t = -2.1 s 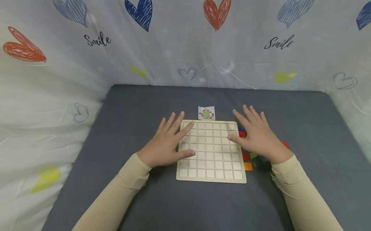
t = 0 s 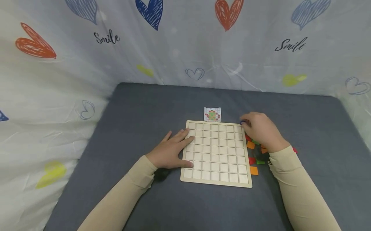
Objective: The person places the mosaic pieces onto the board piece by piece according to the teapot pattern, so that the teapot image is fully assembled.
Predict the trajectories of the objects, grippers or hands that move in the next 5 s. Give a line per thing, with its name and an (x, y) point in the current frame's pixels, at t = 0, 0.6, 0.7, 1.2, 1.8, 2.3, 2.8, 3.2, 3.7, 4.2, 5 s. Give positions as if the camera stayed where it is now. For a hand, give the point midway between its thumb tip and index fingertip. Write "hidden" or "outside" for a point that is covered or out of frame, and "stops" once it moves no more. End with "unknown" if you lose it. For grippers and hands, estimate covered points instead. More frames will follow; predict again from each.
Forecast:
blue semicircle tile: (242, 123) (223, 122) (221, 122) (214, 125) (215, 127) stops
orange square tile: (251, 145) (251, 145) (251, 145) (251, 145) (251, 145) (251, 145) (251, 145) (251, 145) (251, 145) (252, 144) (242, 135)
right hand: (240, 122) (224, 122) (222, 122) (214, 125) (214, 127) (220, 126) (233, 127) (246, 129) (251, 145) (253, 148) (243, 136)

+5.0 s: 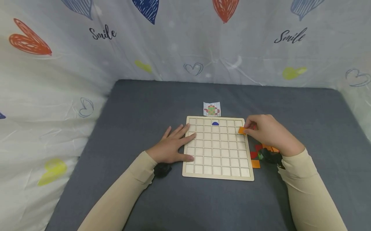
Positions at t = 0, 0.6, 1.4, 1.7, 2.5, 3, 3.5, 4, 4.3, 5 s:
orange square tile: (242, 130) (222, 127) (215, 129) stops
right hand: (243, 131) (223, 129) (216, 129) (216, 129) (216, 129) (229, 123) (242, 125) (253, 125) (254, 128) (253, 128)

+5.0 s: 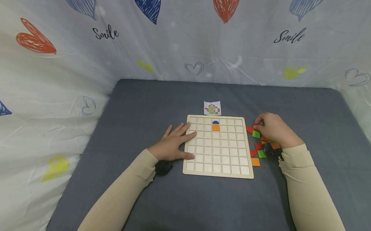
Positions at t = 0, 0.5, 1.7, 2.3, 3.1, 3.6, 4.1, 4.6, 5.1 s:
red quarter-circle tile: (254, 125) (254, 125) (225, 127) stops
red quarter-circle tile: (249, 130) (249, 130) hidden hidden hidden hidden (249, 128) (249, 126) (241, 124)
right hand: (254, 127) (253, 125) (223, 126) (221, 127) (227, 125) (242, 127) (247, 130) (248, 127) (240, 125)

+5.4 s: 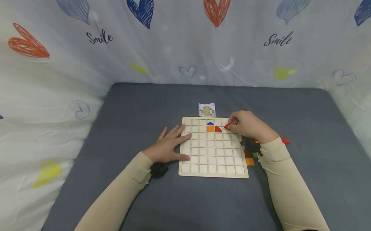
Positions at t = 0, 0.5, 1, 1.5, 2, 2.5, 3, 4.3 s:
red quarter-circle tile: (228, 126) (216, 125) (205, 127) stops
right hand: (227, 127) (216, 126) (204, 126) (201, 129) (201, 128) (201, 129) (206, 129) (246, 135)

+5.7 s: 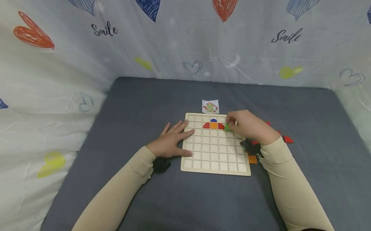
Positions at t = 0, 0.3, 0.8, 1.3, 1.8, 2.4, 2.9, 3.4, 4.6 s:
green square tile: (228, 128) (224, 130) (223, 133) stops
green square tile: (260, 122) (260, 122) (260, 122) (260, 122) (260, 122) (260, 122) (260, 122) (259, 123) (230, 124)
right hand: (227, 127) (222, 129) (221, 132) (221, 132) (220, 132) (239, 121) (256, 120) (258, 124) (229, 127)

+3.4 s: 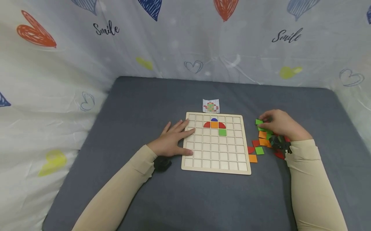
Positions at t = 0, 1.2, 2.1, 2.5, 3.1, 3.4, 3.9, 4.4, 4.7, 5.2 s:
green square tile: (259, 122) (231, 124) (215, 130) stops
right hand: (258, 123) (230, 126) (214, 132) (213, 133) (213, 134) (213, 134) (222, 132) (236, 128) (247, 126) (261, 125)

